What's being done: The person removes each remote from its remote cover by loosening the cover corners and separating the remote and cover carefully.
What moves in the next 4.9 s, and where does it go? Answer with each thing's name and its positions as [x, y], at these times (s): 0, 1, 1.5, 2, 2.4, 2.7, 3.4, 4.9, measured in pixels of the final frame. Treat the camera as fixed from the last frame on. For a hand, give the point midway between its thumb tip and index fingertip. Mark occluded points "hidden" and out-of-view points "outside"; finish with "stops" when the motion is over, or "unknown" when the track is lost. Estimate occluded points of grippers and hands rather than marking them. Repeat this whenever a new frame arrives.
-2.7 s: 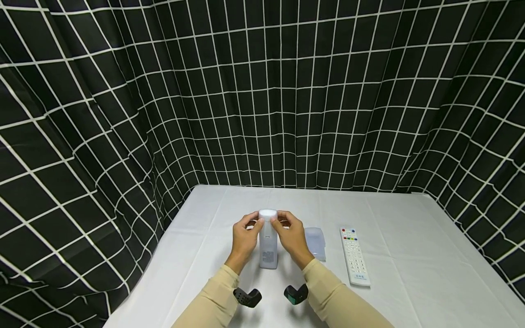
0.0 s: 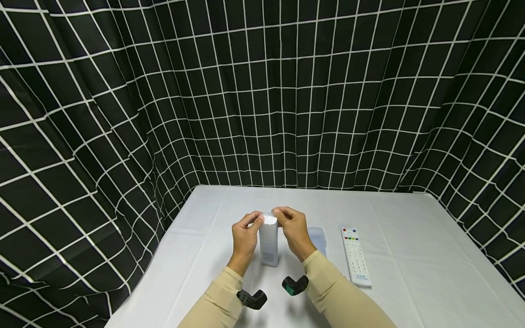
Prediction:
translucent silicone remote cover: [269, 243] [267, 241] [267, 242] [268, 242] [269, 242] [269, 242] [269, 244] [270, 255]
left hand: [268, 215] [263, 212] [263, 213] [263, 213] [265, 218] [264, 219] [263, 228] [260, 253]

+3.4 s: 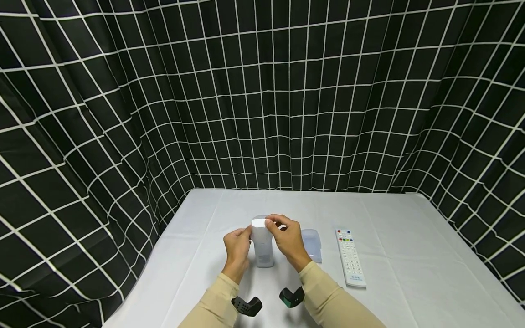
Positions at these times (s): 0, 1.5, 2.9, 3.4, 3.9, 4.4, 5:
translucent silicone remote cover: [263, 246] [265, 257] [266, 258] [270, 258] [271, 258] [271, 258] [275, 260]
left hand: [258, 230] [255, 256] [261, 249] [272, 247] stops

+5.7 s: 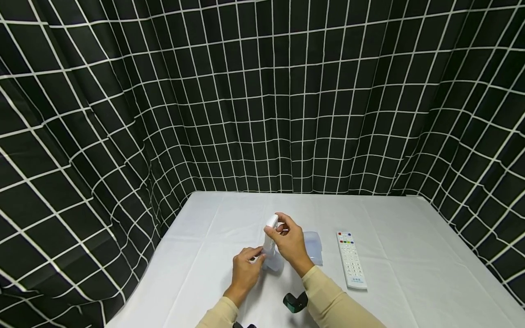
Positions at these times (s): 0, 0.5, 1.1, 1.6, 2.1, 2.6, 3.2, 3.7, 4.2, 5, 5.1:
translucent silicone remote cover: [275, 261] [272, 262] [271, 262] [273, 262] [274, 262] [275, 261] [272, 259] [267, 263] [265, 265] [256, 239] [253, 235]
left hand: [270, 251] [265, 251] [265, 253] [267, 255] [266, 261] [268, 258] [270, 247] [269, 247] [269, 251] [263, 241] [262, 239]

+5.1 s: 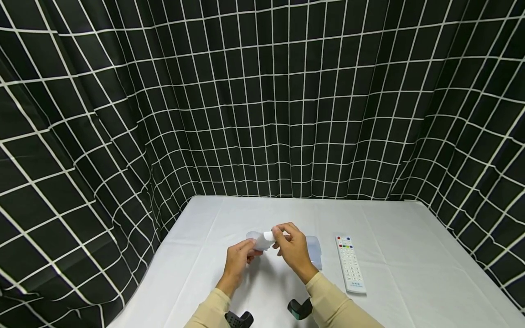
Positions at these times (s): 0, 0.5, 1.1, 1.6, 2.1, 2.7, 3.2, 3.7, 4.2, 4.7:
white remote control: [262, 241] [262, 241] [265, 242] [267, 243] [269, 246] [273, 249] [274, 252] [270, 253] stops
translucent silicone remote cover: [253, 238] [251, 229] [255, 224] [256, 222] [260, 221] [264, 223] [264, 226] [259, 226] stops
left hand: [261, 242] [258, 237] [260, 235] [261, 234] [264, 235] [263, 230] [259, 228] [253, 225] [251, 223] [249, 223]
right hand: [277, 231] [279, 238] [278, 241] [279, 242] [279, 240] [282, 239] [281, 241] [278, 244] stops

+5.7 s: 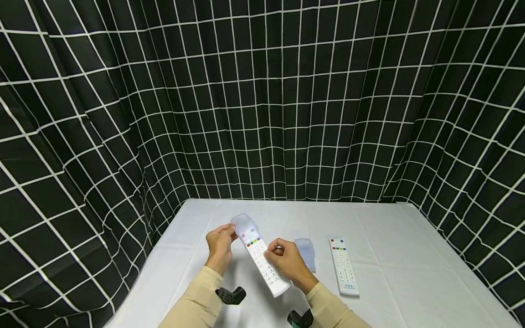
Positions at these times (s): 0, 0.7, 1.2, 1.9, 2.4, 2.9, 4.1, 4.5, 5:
translucent silicone remote cover: [244, 226] [243, 225] [241, 225] [238, 226] [230, 228] [233, 236] [231, 249] [233, 252] [232, 254]
left hand: [239, 226] [238, 226] [235, 226] [233, 227] [229, 227] [229, 233] [228, 243] [230, 246] [229, 247]

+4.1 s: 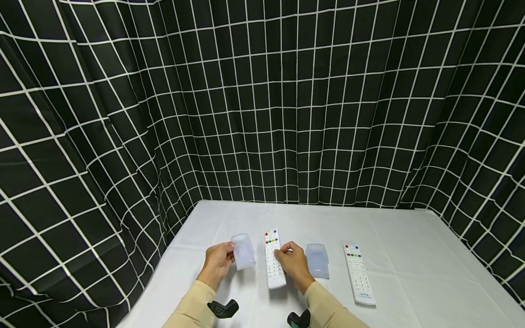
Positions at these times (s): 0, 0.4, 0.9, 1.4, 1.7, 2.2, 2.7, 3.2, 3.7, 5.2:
right hand: [283, 253] [283, 254] [282, 256] [283, 255] [284, 253] [284, 253] [286, 254] [290, 246] [296, 240] unknown

